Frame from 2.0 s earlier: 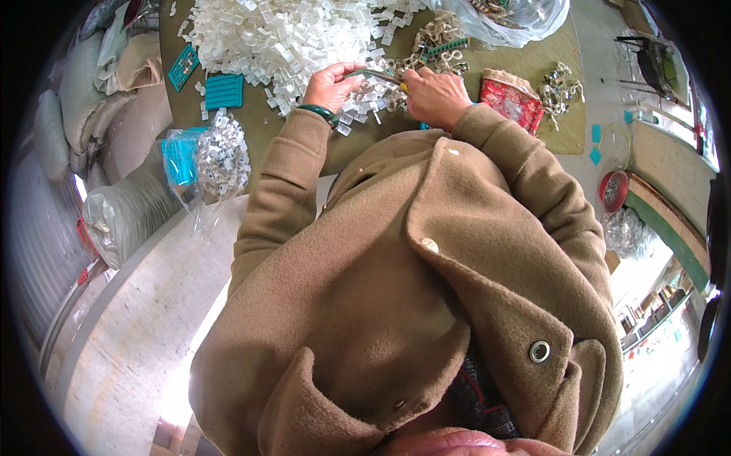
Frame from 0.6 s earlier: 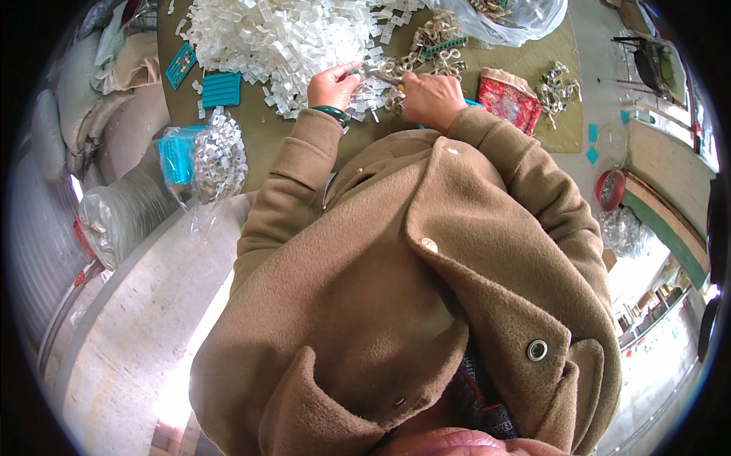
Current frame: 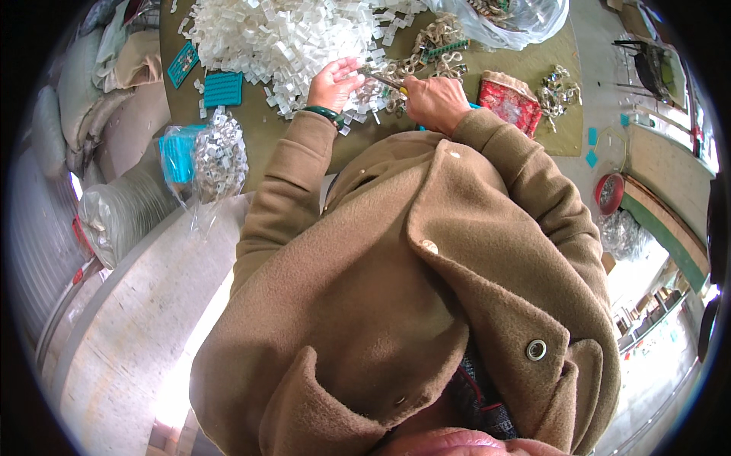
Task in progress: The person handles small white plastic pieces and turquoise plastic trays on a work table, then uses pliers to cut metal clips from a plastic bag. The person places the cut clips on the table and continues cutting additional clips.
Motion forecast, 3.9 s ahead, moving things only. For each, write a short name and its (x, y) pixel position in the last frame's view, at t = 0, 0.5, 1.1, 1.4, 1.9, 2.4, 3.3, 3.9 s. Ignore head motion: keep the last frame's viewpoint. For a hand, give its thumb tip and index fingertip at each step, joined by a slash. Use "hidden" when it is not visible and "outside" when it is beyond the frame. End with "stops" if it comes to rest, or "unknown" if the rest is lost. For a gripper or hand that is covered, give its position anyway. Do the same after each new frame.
yellow-handled pliers: (397, 87) (403, 93) (412, 98) (412, 93) (411, 94) (437, 95) (430, 75) (416, 71)
short green strip of metal clips: (361, 71) (370, 74) (378, 75) (378, 70) (379, 76) hidden hidden hidden
green strip of metal clips: (443, 49) (443, 49) (443, 49) (443, 49) (443, 49) (444, 49) (389, 29) (369, 57)
left hand: (361, 73)/(359, 61) (367, 73)/(363, 69) (376, 77)/(374, 73) (377, 72)/(373, 67) (378, 79)/(373, 75) (417, 50)/(414, 45) (380, 24)/(376, 13) (345, 58)/(343, 50)
right hand: (415, 95)/(418, 95) (416, 103)/(422, 104) (426, 106)/(422, 99) (425, 101)/(426, 99) (427, 102)/(432, 103) (447, 110)/(448, 111) (436, 91)/(437, 85) (425, 82)/(425, 77)

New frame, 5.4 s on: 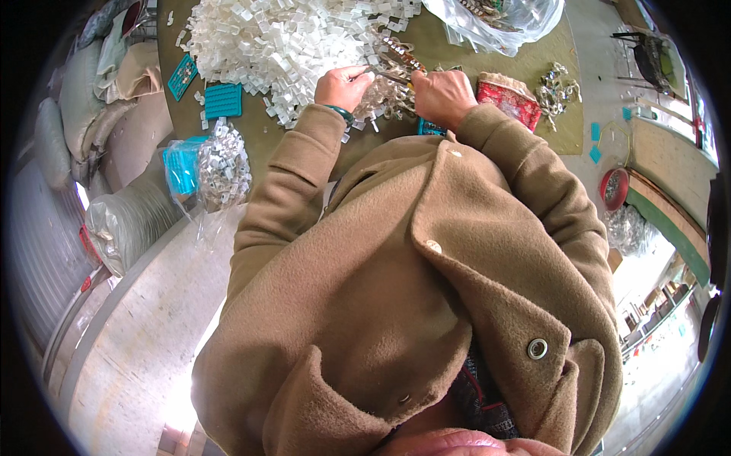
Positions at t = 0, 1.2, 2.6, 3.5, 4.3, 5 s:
green strip of metal clips: (363, 74) (352, 76) stops
left hand: (369, 76)/(363, 68) (355, 79)/(356, 69) (354, 82)/(355, 67) (354, 85)/(358, 68) (350, 86)/(355, 74) (356, 81)/(359, 70)
right hand: (423, 89)/(425, 86) (413, 89)/(417, 86) (411, 90)/(412, 86) (410, 91)/(411, 86) (407, 99)/(408, 97) (405, 93)/(411, 95)

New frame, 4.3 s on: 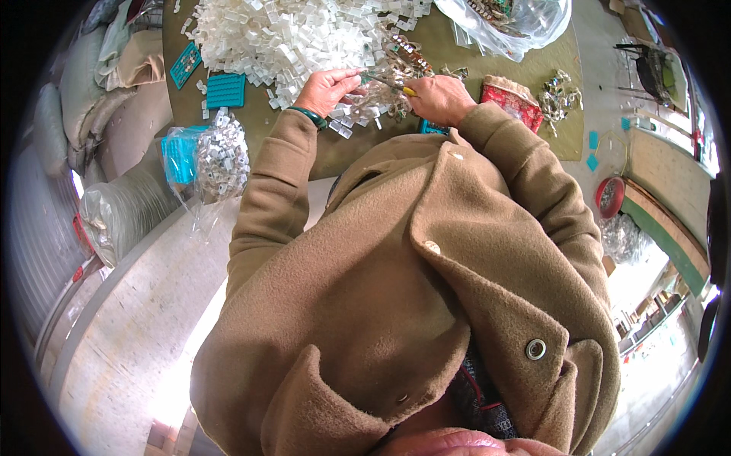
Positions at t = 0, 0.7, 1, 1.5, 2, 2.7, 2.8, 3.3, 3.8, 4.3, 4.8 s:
left hand: (356, 82)/(361, 69) (362, 76)/(366, 66) (362, 77)/(363, 66) (359, 76)/(362, 64) (358, 73)/(362, 61) (354, 74)/(355, 58) (355, 73)/(357, 58) (358, 72)/(359, 58) (356, 72)/(357, 58) (364, 71)/(356, 70) (337, 57)/(336, 53)
right hand: (413, 97)/(413, 96) (411, 91)/(417, 94) (420, 92)/(425, 94) (415, 92)/(418, 88) (412, 91)/(418, 82) (413, 87)/(420, 78) (411, 88)/(416, 81) (419, 90)/(423, 82) (411, 91)/(413, 90) (412, 95)/(418, 93) (426, 103)/(431, 103)

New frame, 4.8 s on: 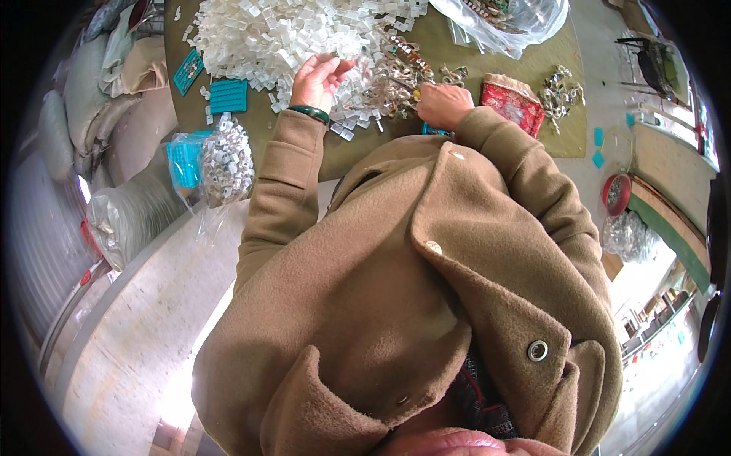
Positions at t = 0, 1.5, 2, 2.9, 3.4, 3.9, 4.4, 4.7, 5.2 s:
yellow-handled pliers: (412, 91) (412, 91) (430, 99) (481, 98) (486, 81) (426, 67) (430, 72) (431, 79) (427, 83)
green and brown strip of metal clips: (408, 51) (408, 51) (408, 51) (406, 51) (387, 34) (374, 51) (379, 59) (384, 60) (386, 62)
left hand: (336, 61)/(334, 57) (372, 65)/(379, 60) (377, 68)/(384, 64) (397, 50)/(402, 44) (379, 18)/(397, 23) (382, 61)/(372, 45) (387, 67)/(382, 51) (390, 69)/(386, 51) (392, 70)/(388, 53)
right hand: (425, 104)/(431, 103) (409, 106)/(410, 104) (433, 117)/(430, 119) (478, 114)/(465, 103) (481, 98)/(465, 87) (435, 84)/(436, 75) (431, 85)/(429, 90) (432, 96)/(424, 100) (428, 99)/(424, 98)

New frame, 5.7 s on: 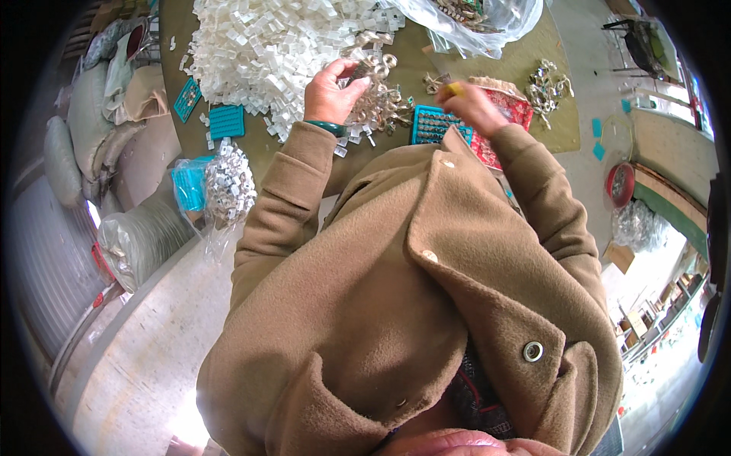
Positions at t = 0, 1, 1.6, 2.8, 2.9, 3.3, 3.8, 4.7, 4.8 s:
yellow-handled pliers: (449, 84) (401, 90) (404, 94) (399, 92) (399, 95) (402, 90) (398, 97) (400, 86) (401, 87)
left hand: (365, 79)/(358, 66) (323, 69)/(330, 79) (358, 81)/(355, 68) (362, 88)/(356, 80) (361, 90)/(355, 80) (360, 88)/(358, 80) stops
right hand: (453, 93)/(446, 91) (411, 103)/(416, 97) (413, 104)/(419, 102) (414, 101)/(416, 94) (414, 103)/(417, 96) (417, 99)/(419, 91) (415, 103)/(417, 103) (418, 97)/(419, 89) (417, 97)/(419, 89)

